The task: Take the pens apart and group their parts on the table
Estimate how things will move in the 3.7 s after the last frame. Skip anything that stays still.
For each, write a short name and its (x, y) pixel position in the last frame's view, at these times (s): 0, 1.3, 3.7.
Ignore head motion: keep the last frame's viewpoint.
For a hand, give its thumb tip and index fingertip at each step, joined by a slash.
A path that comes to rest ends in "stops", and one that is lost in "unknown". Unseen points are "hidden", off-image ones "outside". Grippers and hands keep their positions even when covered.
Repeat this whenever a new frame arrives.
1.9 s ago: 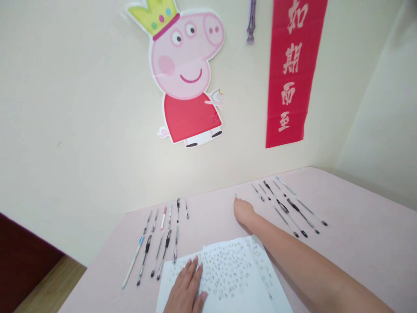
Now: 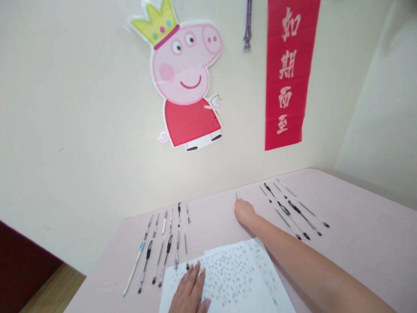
clear pen with black end: (266, 194) (263, 191) (194, 249)
left hand: (203, 297)/(206, 270) (203, 296)/(206, 270) (194, 288)/(196, 266)

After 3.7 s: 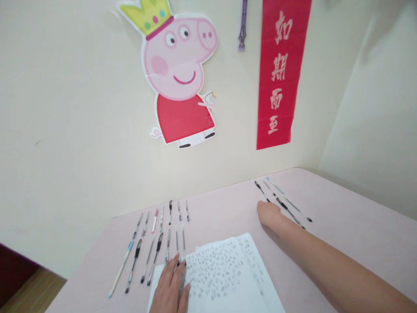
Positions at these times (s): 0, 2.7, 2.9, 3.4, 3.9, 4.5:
pen with black grip: (261, 190) (195, 206) stops
pen with black grip and clip: (280, 215) (280, 215) (280, 215) (280, 214) (218, 227) (201, 229)

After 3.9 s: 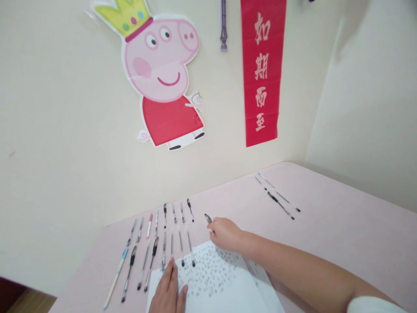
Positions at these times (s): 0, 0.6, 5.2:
pen with black grip and clip: (212, 225) (196, 229) (196, 238)
right hand: (213, 232)/(211, 233) (195, 240)/(196, 240) (229, 189)/(228, 187)

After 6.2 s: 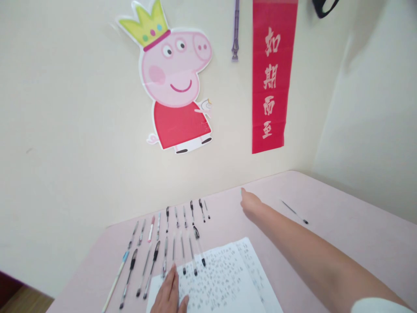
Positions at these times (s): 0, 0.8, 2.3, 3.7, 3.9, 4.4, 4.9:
white and light blue pen: (249, 202) (203, 236) (207, 243) stops
clear pen with black end: (295, 212) (295, 212) (286, 204) (217, 241) stops
left hand: (180, 296)/(179, 269) (180, 297)/(181, 271) (185, 296)/(186, 269) (215, 277)/(214, 252) (223, 288)/(220, 261) (228, 292)/(229, 275) (227, 293)/(231, 279)

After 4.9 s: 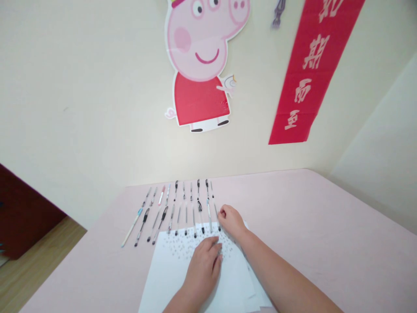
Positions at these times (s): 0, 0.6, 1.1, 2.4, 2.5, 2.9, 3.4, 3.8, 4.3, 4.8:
clear pen with black end: (217, 217) (217, 217) (217, 214) (221, 229) (224, 231) (225, 236) (225, 239) (224, 239) (227, 238) (229, 238)
left hand: (220, 256)/(224, 247) (218, 255)/(224, 247) (218, 255)/(224, 247) (220, 203)/(221, 206) unknown
right hand: (221, 213)/(220, 216) (219, 214)/(220, 217) (217, 217)/(219, 217) (229, 211)/(228, 220) (231, 208)/(228, 211) (229, 209)/(224, 211) (227, 211)/(224, 214) (227, 211)/(224, 214) (230, 208)/(227, 211) (242, 207)/(237, 203)

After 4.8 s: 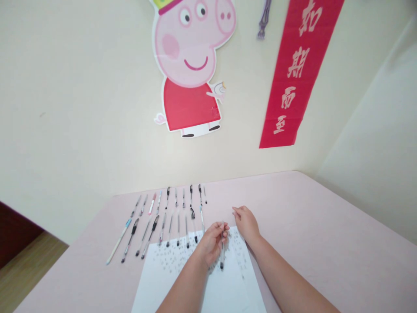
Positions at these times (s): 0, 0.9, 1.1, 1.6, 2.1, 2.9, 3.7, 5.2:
clear pen with black end: (223, 247) (210, 227) (207, 222) (210, 218) stops
left hand: (226, 225)/(226, 225) (204, 212)/(205, 212) (199, 210)/(201, 206) (208, 214)/(208, 213) (216, 218)/(214, 215) stops
right hand: (235, 213)/(230, 209) (220, 220)/(220, 234) (218, 223)/(220, 235) (223, 215)/(224, 226) (223, 214)/(225, 225) (224, 214)/(224, 223) stops

